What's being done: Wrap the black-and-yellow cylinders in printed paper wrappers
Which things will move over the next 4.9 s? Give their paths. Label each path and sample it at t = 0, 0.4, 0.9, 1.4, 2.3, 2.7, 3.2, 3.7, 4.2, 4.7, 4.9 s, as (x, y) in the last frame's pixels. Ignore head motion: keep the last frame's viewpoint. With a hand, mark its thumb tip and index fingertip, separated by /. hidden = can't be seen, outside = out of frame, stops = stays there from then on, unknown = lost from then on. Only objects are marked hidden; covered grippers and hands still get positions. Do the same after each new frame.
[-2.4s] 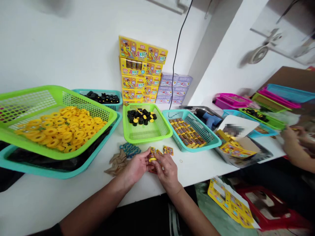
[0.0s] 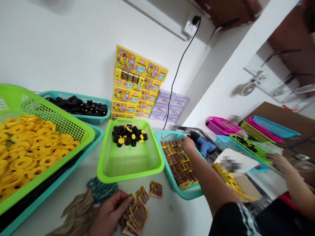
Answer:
black-and-yellow cylinder: hidden hidden hidden hidden (140, 139) (148, 199) (143, 221) (141, 219) (141, 217) (144, 212) (146, 215)
printed paper wrapper: hidden (132, 207) (135, 209) (134, 204) (131, 199) (136, 205) (137, 213) (135, 219) (136, 219) (138, 215) (136, 214)
left hand: (133, 199)/(131, 207) (132, 202)/(126, 206) (132, 200)/(128, 207) (133, 202)/(129, 205) (132, 202)/(121, 208) (134, 209)/(124, 215) (135, 220)/(132, 221) (137, 226)/(135, 217) (137, 222)/(135, 216) (138, 218)/(139, 216) (137, 212)/(134, 213)
right hand: (180, 136)/(182, 141) (180, 157)/(181, 159) (136, 226)/(139, 220) (140, 203)/(141, 203) (135, 138)/(138, 134) (151, 201)/(153, 194) (143, 216)/(144, 212) (142, 211)/(144, 210) (139, 210)/(143, 212) (145, 202)/(148, 205) (149, 205)/(149, 209)

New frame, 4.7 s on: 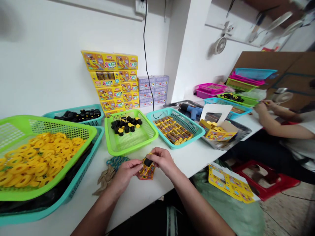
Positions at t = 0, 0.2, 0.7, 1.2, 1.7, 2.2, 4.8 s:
black-and-yellow cylinder: (148, 161) (149, 161) (144, 171) (152, 165) (152, 160) (151, 162) (141, 161)
printed paper wrapper: (145, 164) (144, 165) (142, 165) (146, 167) (146, 165) (148, 165) (140, 158)
left hand: (145, 164)/(147, 166) (143, 162)/(144, 165) (141, 161)/(143, 162) (144, 165)/(141, 169) (145, 168)/(142, 169) (146, 166)/(147, 166) (142, 155)/(145, 153)
right hand: (147, 156)/(151, 158) (149, 155)/(151, 159) (141, 166)/(145, 167) (150, 160)/(152, 160) (151, 155)/(152, 158) (146, 159)/(150, 161) (139, 164)/(140, 153)

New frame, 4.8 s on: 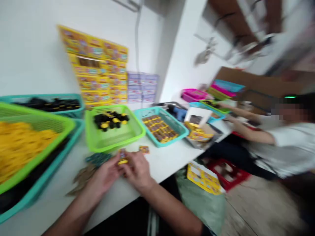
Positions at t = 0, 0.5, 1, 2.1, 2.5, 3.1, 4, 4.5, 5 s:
black-and-yellow cylinder: (123, 158) (120, 162) (121, 160) (117, 163) (123, 163) (123, 161) hidden hidden hidden
left hand: (124, 152)/(128, 150) (119, 155)/(122, 157) (119, 155)/(121, 155) unknown
right hand: (121, 161)/(122, 150) (122, 163)/(119, 157) (123, 164)/(120, 155) (117, 172)/(120, 164) (122, 166)/(121, 158) (126, 160)/(123, 159) (155, 135)/(157, 131) (162, 133)/(162, 134) (131, 162)/(131, 157)

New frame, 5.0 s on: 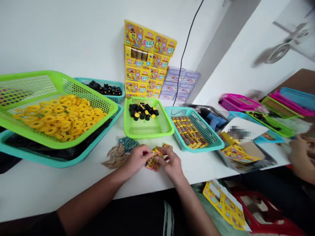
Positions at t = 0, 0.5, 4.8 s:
printed paper wrapper: (156, 153) (161, 156) (178, 166)
left hand: (153, 153)/(151, 157) (128, 152)/(129, 152) unknown
right hand: (159, 156)/(159, 152) (161, 153)/(162, 156) (182, 154)/(186, 158)

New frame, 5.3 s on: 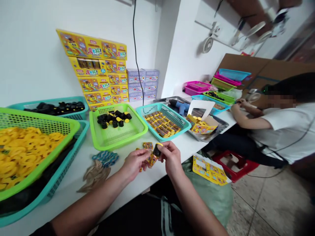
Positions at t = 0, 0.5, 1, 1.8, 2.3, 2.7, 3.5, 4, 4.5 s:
black-and-yellow cylinder: (157, 150) (158, 150) (156, 152) (155, 153) (154, 154) (154, 155) (153, 157) (152, 158) (154, 156)
right hand: (158, 145)/(161, 147) (159, 145)/(163, 147) (155, 147)/(162, 147) (154, 151)/(161, 150) unknown

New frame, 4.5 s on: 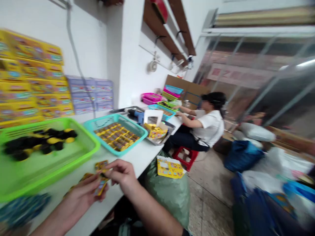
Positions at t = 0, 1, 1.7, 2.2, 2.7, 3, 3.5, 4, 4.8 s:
printed paper wrapper: (101, 186) (95, 179) (94, 175) (95, 171) (95, 171) (94, 173) (94, 174) (96, 172) (96, 172)
black-and-yellow cylinder: (104, 176) (100, 175) (96, 177) (96, 175) (95, 175) (96, 176) (95, 177) (96, 176) (97, 176)
left hand: (101, 179)/(102, 177) (97, 173)/(99, 173) (92, 167)/(97, 165) (92, 169)/(97, 168) (92, 167)/(97, 166) (93, 167)/(97, 167) (94, 167)/(98, 170) (94, 166)/(99, 169) (94, 169)/(98, 169)
right hand: (105, 173)/(106, 170) (95, 184)/(99, 170) (96, 180)/(96, 169) (100, 177)/(98, 170) (98, 178)/(95, 171) stops

